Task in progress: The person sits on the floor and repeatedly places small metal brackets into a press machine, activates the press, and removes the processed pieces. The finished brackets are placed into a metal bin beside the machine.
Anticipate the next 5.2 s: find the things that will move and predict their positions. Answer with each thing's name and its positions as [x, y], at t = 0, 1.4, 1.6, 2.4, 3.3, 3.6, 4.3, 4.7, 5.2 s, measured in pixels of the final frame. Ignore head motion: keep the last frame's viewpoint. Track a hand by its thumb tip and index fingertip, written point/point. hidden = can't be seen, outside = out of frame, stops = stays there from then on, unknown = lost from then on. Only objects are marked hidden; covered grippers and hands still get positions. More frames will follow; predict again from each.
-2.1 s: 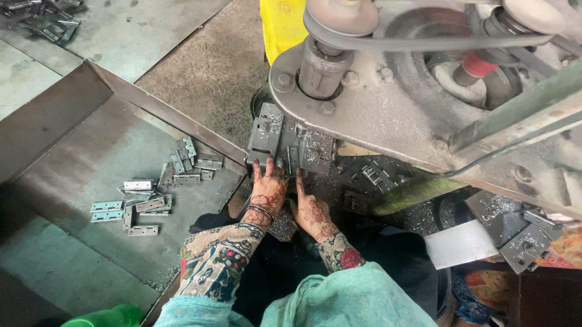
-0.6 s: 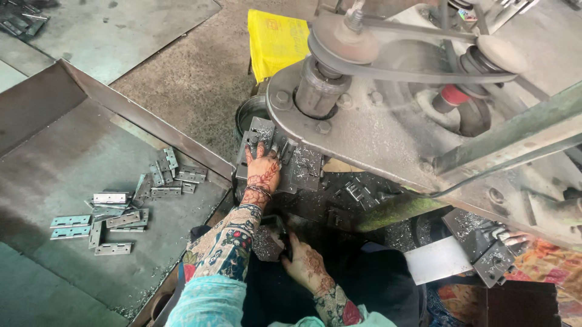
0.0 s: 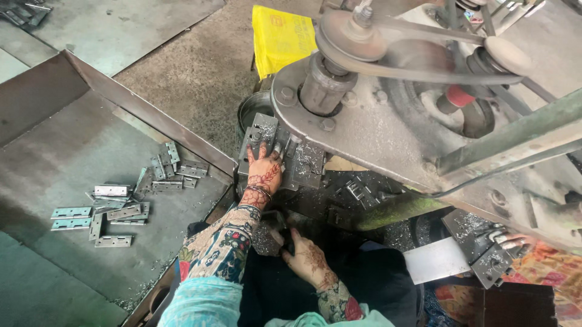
steel hinge: [286, 150] [282, 176] [284, 175] [280, 170] [285, 156] [284, 155] [282, 154] [286, 151] [284, 149]
black machine lever handle: [286, 238] [287, 241] [287, 239] [283, 224] [286, 245] [286, 247] stops
left hand: [278, 166]/[282, 153] [275, 196]/[278, 179] [274, 192]/[279, 178] [276, 184]/[275, 168] [280, 170]/[278, 159] [274, 170]/[277, 158] [275, 165]/[280, 155] [277, 160]/[280, 154] [276, 167]/[279, 153]
right hand: [284, 255]/[294, 226] [285, 256]/[293, 229] [283, 254]/[293, 226] [291, 194]/[289, 179] [284, 261]/[292, 233] stops

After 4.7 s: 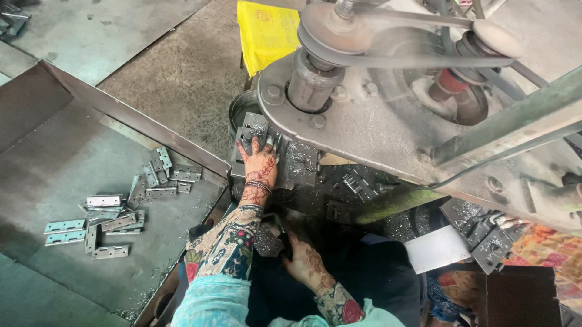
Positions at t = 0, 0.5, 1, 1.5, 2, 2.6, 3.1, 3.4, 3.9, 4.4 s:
steel hinge: [279, 146] [278, 144] [279, 143] [226, 144] [99, 221] hidden hidden hidden hidden hidden
black machine lever handle: [286, 243] [286, 248] [285, 252] [290, 231] [295, 231] [301, 233] [298, 233] stops
pile of steel hinges: [125, 207] [125, 207] [125, 207] [125, 207] [125, 207] [130, 190] [165, 194] [170, 199] [180, 189] [184, 209]
left hand: [271, 156]/[274, 149] [270, 163]/[272, 149] [273, 157]/[277, 142] [240, 160]/[235, 145] [106, 225]/[74, 224] [116, 194]/[101, 186] [164, 207]/[166, 191] [164, 195]/[161, 186] [185, 171]/[177, 157] [136, 205]/[123, 195]
right hand: [283, 259]/[290, 228] [283, 262]/[292, 227] [280, 267]/[289, 234] [286, 242]/[293, 219] [287, 244]/[294, 218] [291, 244]/[298, 215] [288, 244]/[297, 215] [288, 244]/[295, 215] [287, 242]/[293, 214] [289, 240]/[299, 213]

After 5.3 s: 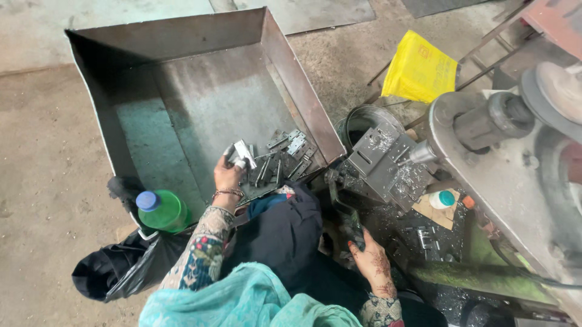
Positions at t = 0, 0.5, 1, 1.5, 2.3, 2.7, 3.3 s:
steel hinge: [243, 154] [372, 251] [391, 304] [380, 309] [391, 194] [390, 173] [389, 170]
black machine lever handle: [356, 235] [371, 247] [392, 263] [392, 263] [387, 225] [366, 241] [353, 252]
left hand: [243, 159]/[234, 144] [362, 260]/[362, 232] [384, 318]/[387, 286] [378, 311]/[379, 278] [369, 202]/[379, 184] [372, 182]/[378, 173] [373, 176]/[381, 170]
right hand: [350, 243]/[364, 225] [365, 272]/[387, 250] outside/[393, 309] [393, 326]/[384, 308] [377, 233]/[383, 214] [348, 250]/[368, 230] [335, 260]/[357, 243]

